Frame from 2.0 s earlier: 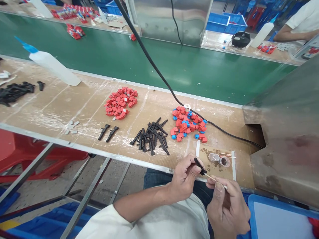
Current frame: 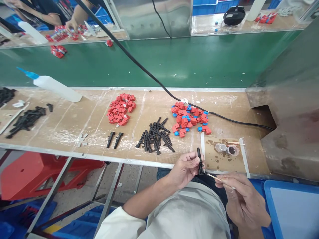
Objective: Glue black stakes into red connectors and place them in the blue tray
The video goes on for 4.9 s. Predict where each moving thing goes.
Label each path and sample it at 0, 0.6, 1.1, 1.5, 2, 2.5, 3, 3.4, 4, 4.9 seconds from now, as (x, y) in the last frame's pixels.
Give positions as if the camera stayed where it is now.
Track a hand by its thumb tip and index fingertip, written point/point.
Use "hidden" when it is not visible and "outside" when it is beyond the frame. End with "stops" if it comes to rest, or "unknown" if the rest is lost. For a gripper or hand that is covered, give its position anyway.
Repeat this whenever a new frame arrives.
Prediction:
black plastic stake: (200, 161) (194, 158) (185, 157) (180, 153) (178, 152) (182, 150) (183, 153) stops
thin wooden glue swab: (219, 181) (245, 171) (238, 154) stops
red connector with blue tip: (205, 130) (205, 130) (205, 130) (205, 130) (202, 130) (200, 153) (197, 160) (197, 160) (194, 161) (193, 166)
left hand: (204, 159)/(203, 161) (198, 155)/(198, 158) (186, 154)/(188, 156) (179, 152)/(183, 153) (176, 149)/(182, 151) (179, 146)/(185, 150) (184, 150)/(183, 155) (183, 149)/(181, 155) (183, 151)/(181, 155) (176, 164)/(194, 154)
right hand: (225, 184)/(220, 180) (247, 173)/(244, 168) (244, 155)/(252, 145) (207, 135)/(204, 130) (200, 130)/(199, 128) (196, 152)/(193, 146) (197, 160)/(193, 149) (199, 161)/(194, 150) (194, 166)/(191, 150) (190, 169)/(191, 160)

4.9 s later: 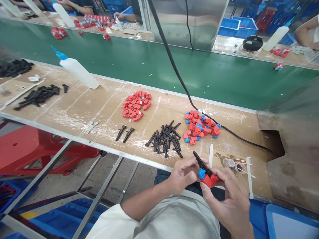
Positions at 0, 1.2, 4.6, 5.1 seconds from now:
red connector with blue tip: (208, 178) (205, 184) hidden hidden
black plastic stake: hidden hidden (173, 112) (204, 172)
left hand: (197, 174)/(208, 166) (200, 182)/(209, 182) (176, 115)/(176, 117) (205, 164)/(203, 162)
right hand: (205, 181)/(208, 172) (199, 186)/(205, 181) unknown

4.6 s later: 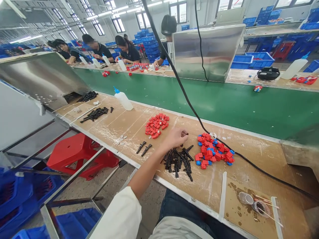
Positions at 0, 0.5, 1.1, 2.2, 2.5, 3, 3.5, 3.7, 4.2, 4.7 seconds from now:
thin wooden glue swab: (268, 214) (268, 214) (268, 214) (269, 214) (276, 218) (280, 223) (286, 221) (289, 223) outside (255, 235)
black plastic stake: (185, 135) (209, 199) (226, 220) (214, 195) (219, 198) (227, 203) (229, 204) (231, 203) (233, 206) (232, 206)
left hand: (187, 138)/(188, 139) (210, 190)/(210, 190) (225, 214)/(231, 215) (216, 196)/(217, 200) (222, 198)/(222, 203) (233, 205)/(231, 209) (234, 210)/(232, 208) (235, 206)/(233, 206) (236, 207)/(236, 209) (235, 209)/(236, 213)

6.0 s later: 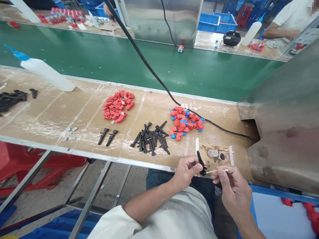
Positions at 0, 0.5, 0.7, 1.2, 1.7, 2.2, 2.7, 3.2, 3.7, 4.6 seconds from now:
thin wooden glue swab: (216, 171) (206, 178) (206, 178) (212, 181) (203, 182) (232, 185) (231, 160) (230, 158) stops
black plastic stake: (201, 163) (200, 163) (199, 163) (204, 169) (199, 163) (195, 165) (196, 165) (172, 163) (160, 156) (162, 163)
red connector with blue tip: (176, 137) (176, 137) (176, 137) (176, 137) (176, 137) (176, 137) (176, 137) (176, 137) (181, 137) (184, 150)
left hand: (204, 165)/(206, 167) (204, 164)/(204, 167) (202, 163)/(203, 167) (207, 171)/(203, 177) (202, 167)/(201, 171) (197, 167)/(199, 169) (196, 166)/(198, 168) (171, 164)/(175, 166) (158, 156)/(164, 158) (164, 164)/(163, 164)
right hand: (221, 170)/(217, 172) (215, 188)/(205, 185) (218, 190)/(207, 187) (221, 182)/(211, 180) (219, 200)/(203, 194) (237, 187)/(232, 184) (231, 162)/(229, 158) (206, 156)/(204, 148) (175, 138)/(181, 142) (188, 157)/(187, 149)

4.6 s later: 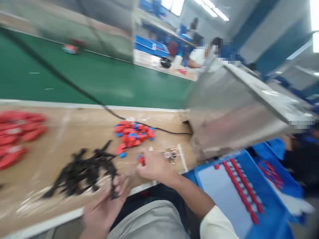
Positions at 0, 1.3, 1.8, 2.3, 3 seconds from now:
black plastic stake: (114, 185) (149, 166) (132, 176) (104, 193) (156, 185)
red connector with blue tip: (142, 160) (169, 171) hidden hidden (169, 193)
left hand: (116, 185)/(115, 186) (152, 165)/(157, 164) unknown
right hand: (145, 166)/(143, 158) (170, 171)/(165, 163) unknown

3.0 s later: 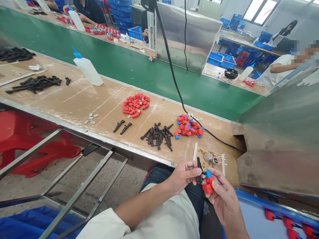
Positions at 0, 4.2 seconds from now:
black plastic stake: (199, 170) (209, 172)
red connector with blue tip: (208, 183) (216, 197)
left hand: (203, 170)/(199, 173) (219, 184)/(220, 190)
right hand: (212, 179)/(208, 170) (213, 192)/(214, 189)

